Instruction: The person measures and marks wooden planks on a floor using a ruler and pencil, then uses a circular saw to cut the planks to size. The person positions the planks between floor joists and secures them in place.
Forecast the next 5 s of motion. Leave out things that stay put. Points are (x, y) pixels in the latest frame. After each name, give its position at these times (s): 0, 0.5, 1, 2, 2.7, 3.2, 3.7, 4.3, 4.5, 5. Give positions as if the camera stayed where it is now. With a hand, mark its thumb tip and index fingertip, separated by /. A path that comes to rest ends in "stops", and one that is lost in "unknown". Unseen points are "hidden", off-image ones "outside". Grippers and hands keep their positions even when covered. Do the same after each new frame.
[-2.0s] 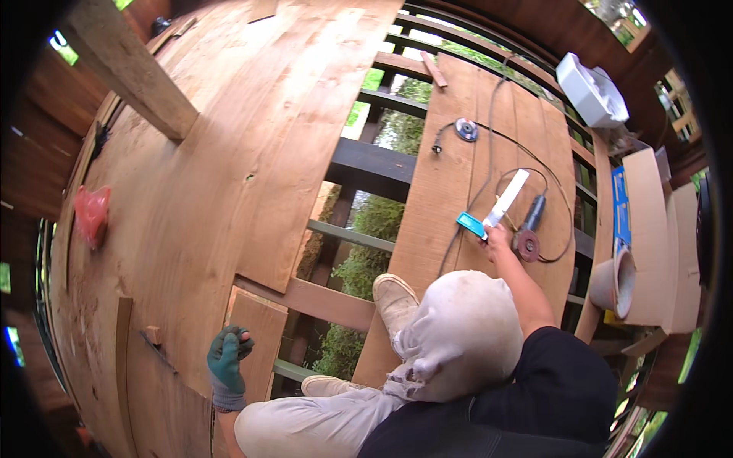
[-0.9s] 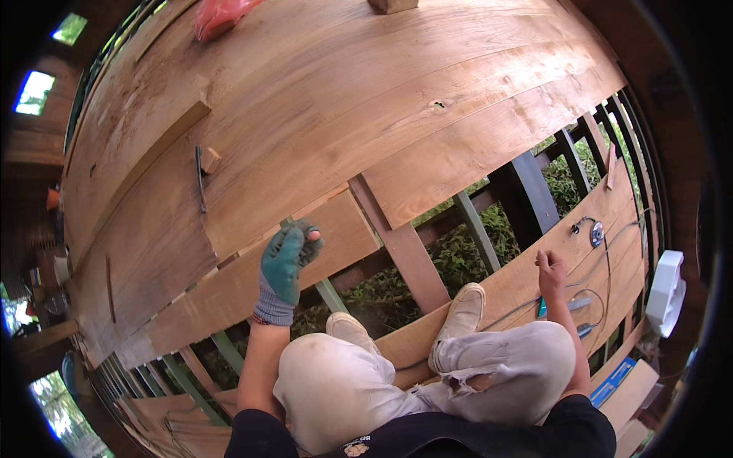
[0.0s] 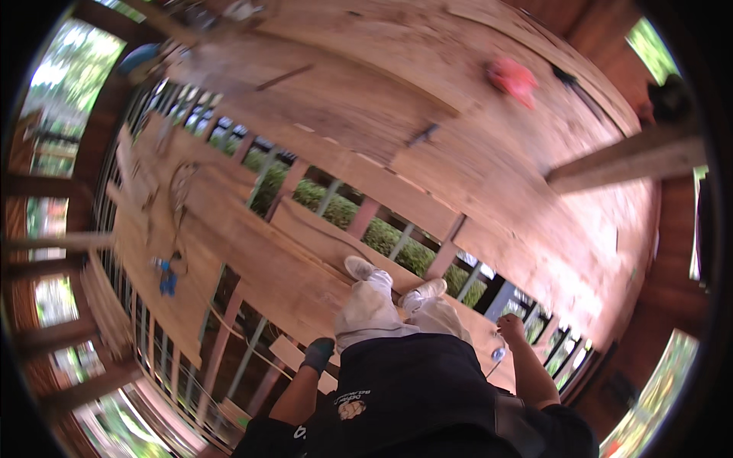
blue electric planer: (167, 282) (167, 282) (167, 282) (167, 282) (167, 282) (167, 282) (167, 282) (168, 285) (156, 291) (105, 302)
left hand: (332, 345)/(330, 345) (319, 333)/(320, 334) (308, 344)/(312, 342) (264, 369)/(267, 366) (194, 339)/(196, 337) (159, 329)/(162, 332) (160, 307)/(161, 309) (172, 292)/(174, 291) (160, 300)/(162, 299) (109, 313)/(112, 309)
right hand: (497, 319)/(497, 322) (435, 226)/(437, 228) (380, 204)/(387, 204) (253, 234)/(259, 227) (218, 256)/(226, 252) (142, 256)/(146, 258) (155, 318)/(160, 313) (158, 329)/(161, 326) (160, 327)/(164, 326) (161, 311)/(166, 310)

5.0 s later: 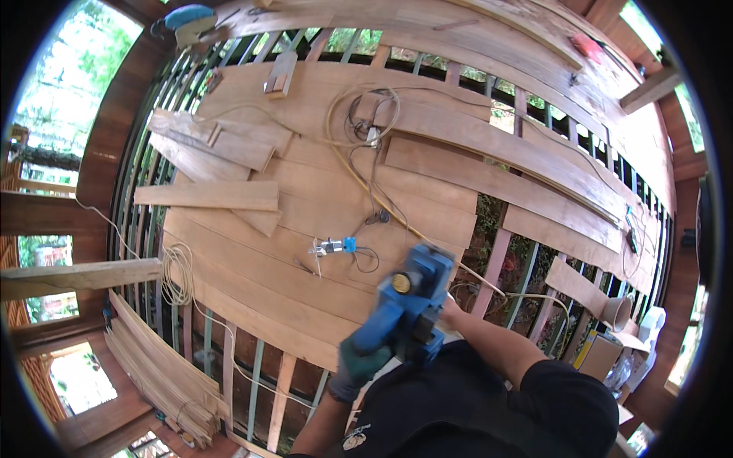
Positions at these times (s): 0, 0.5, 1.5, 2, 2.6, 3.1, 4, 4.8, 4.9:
blue electric planer: (410, 303) (197, 357) (511, 59) (563, 71) (585, 95) (583, 110) (626, 102) (631, 124) (628, 122)
left hand: (387, 349)/(386, 335) (210, 403)/(195, 367) (498, 54)/(492, 53) (562, 62)/(556, 55) (591, 89)/(584, 81) (589, 102)/(581, 99) (631, 97)/(627, 92) (632, 121)/(627, 113) (629, 120)/(624, 113)
right hand: (427, 299)/(424, 299) (360, 334)/(345, 301) (526, 233)/(526, 233) (515, 309)/(510, 314) (621, 275)/(618, 276) (623, 268)/(621, 268) (630, 211)/(628, 215) (665, 197)/(665, 201) (656, 188)/(656, 191)

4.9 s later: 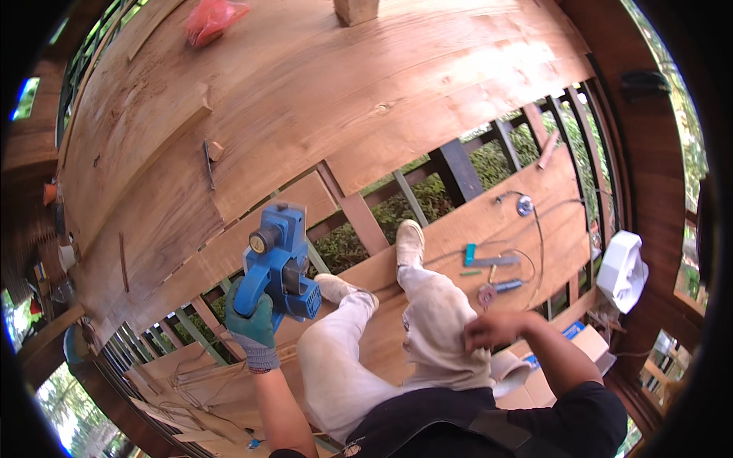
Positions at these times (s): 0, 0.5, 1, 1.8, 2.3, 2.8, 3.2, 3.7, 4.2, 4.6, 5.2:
blue electric planer: (281, 263) (272, 220) (277, 224) (320, 260) (321, 264) (322, 268) (323, 271) (323, 267) (326, 264) (321, 264) (318, 258)
long wide wooden plank: (464, 117) (443, 121) (448, 131) (446, 125) (458, 136) (431, 153) (413, 147) (423, 158) (420, 160) (416, 153) (417, 151)
left hand: (263, 296)/(247, 281) (258, 244)/(255, 238) (255, 248)/(257, 242) (297, 282)/(302, 265) unknown
right hand: (468, 332)/(470, 336) (386, 166)/(384, 168) (394, 175)/(390, 175) (414, 164)/(405, 153) (372, 193)/(369, 185) (385, 200)/(376, 194) (388, 186)/(379, 176) (405, 196)/(393, 188) (401, 197)/(391, 188) (390, 190)/(382, 185) (381, 186)/(373, 185)

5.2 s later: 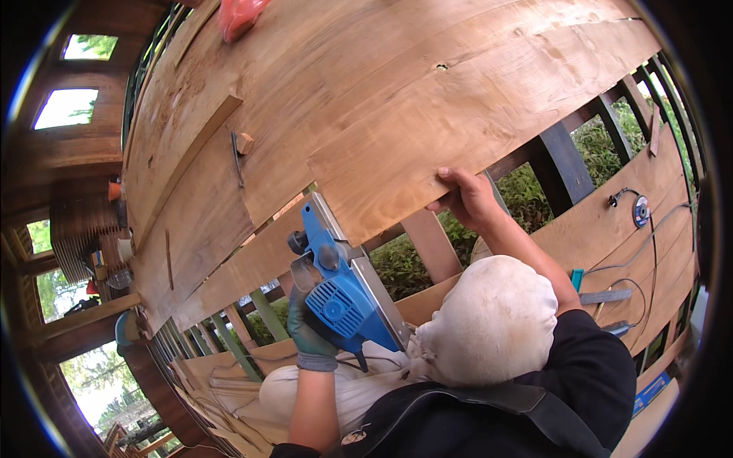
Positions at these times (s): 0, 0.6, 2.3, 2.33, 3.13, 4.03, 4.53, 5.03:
blue electric planer: (340, 281) (327, 278) (276, 294) (264, 292) (279, 326) (277, 264) (231, 301) (182, 296)
long wide wooden plank: (493, 103) (488, 98) (537, 97) stops
left hand: (297, 295)/(312, 279) (291, 295)/(302, 279) (250, 333)/(254, 303) (245, 336)/(247, 308) (265, 334)/(257, 323) (282, 273)/(267, 261) (249, 315)/(236, 301) (166, 281)/(177, 284)
right hand: (443, 169)/(431, 168) (436, 158)/(427, 156) (385, 212)/(392, 215) (374, 228)/(379, 227) (244, 282)/(247, 267) (277, 224)/(277, 207) (223, 284)/(209, 269) (175, 298)/(184, 278)

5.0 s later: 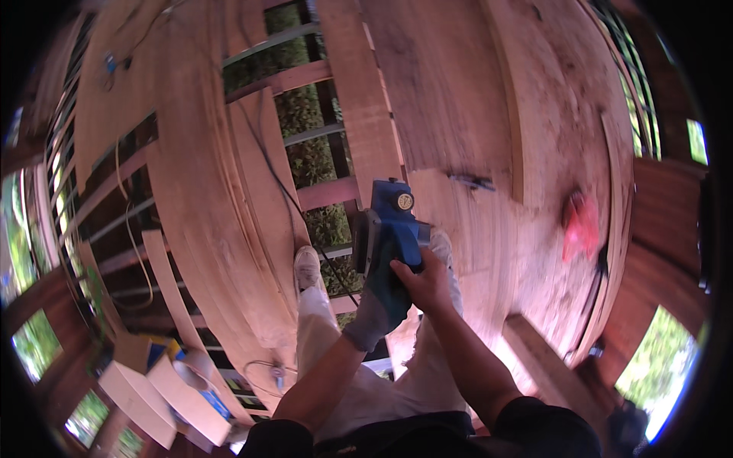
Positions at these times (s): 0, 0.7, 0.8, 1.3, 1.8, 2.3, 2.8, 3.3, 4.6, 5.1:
blue electric planer: (392, 229) (438, 288) (438, 298) (408, 318) (412, 258) (389, 242) (382, 252) (374, 259) (388, 264) (389, 293)
long wide wooden plank: (407, 367) (407, 367) (407, 367) (407, 367) (407, 367) (407, 367) (404, 358) (403, 362) (403, 364) (404, 352)
left hand: (413, 282)/(405, 250) (470, 288)/(457, 272) (471, 302)/(457, 285) (418, 324)/(398, 322) (399, 318)/(397, 316) (368, 303)/(367, 305) (375, 300)/(372, 304) (412, 266)/(390, 266) (374, 301)/(372, 305) (379, 296)/(377, 302)
right hand: (396, 261)/(407, 254) (482, 280)/(471, 264) (481, 292)/(464, 283) (439, 302)/(425, 281) (416, 249)/(407, 236) (393, 222)/(388, 218) (383, 236)/(377, 232) (387, 255)/(375, 230) (401, 254)/(379, 254) (410, 287)/(388, 283)

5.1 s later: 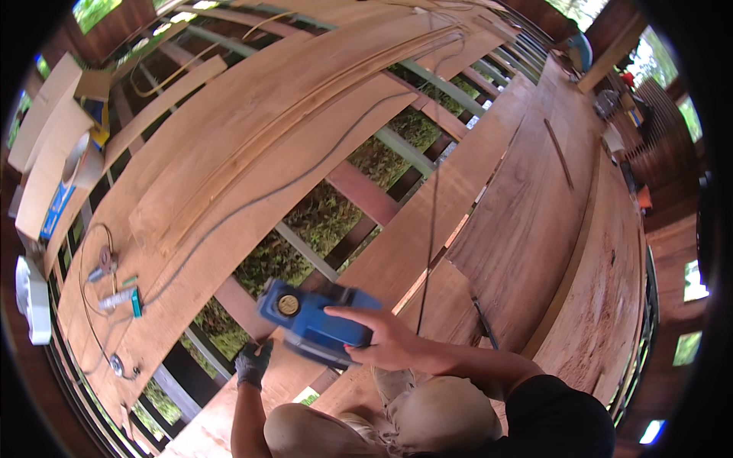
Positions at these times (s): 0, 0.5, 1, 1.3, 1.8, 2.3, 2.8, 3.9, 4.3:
blue electric planer: (318, 321) (317, 332) (386, 292) (442, 265) (422, 235) (397, 260) (408, 230) (406, 273) (404, 270)
long wide wooden plank: (223, 421) (213, 430) (210, 421) (211, 414) (232, 395) (226, 382) (226, 382) (234, 400) (236, 404)
left hand: (270, 345)/(259, 348) (269, 341)/(261, 344) (273, 324)/(266, 341) (283, 302)/(276, 321) (303, 289)/(298, 301) (369, 240)/(369, 224) (310, 263)/(296, 261) (277, 275)/(278, 305) (283, 273)/(287, 307)
right hand: (351, 343)/(333, 306) (356, 340)/(344, 301) (426, 282)/(425, 257) (500, 254)/(495, 222) (465, 215)/(458, 201) (419, 250)/(407, 235) (441, 207)/(431, 198) (432, 228)/(414, 227) (427, 226)/(410, 226)

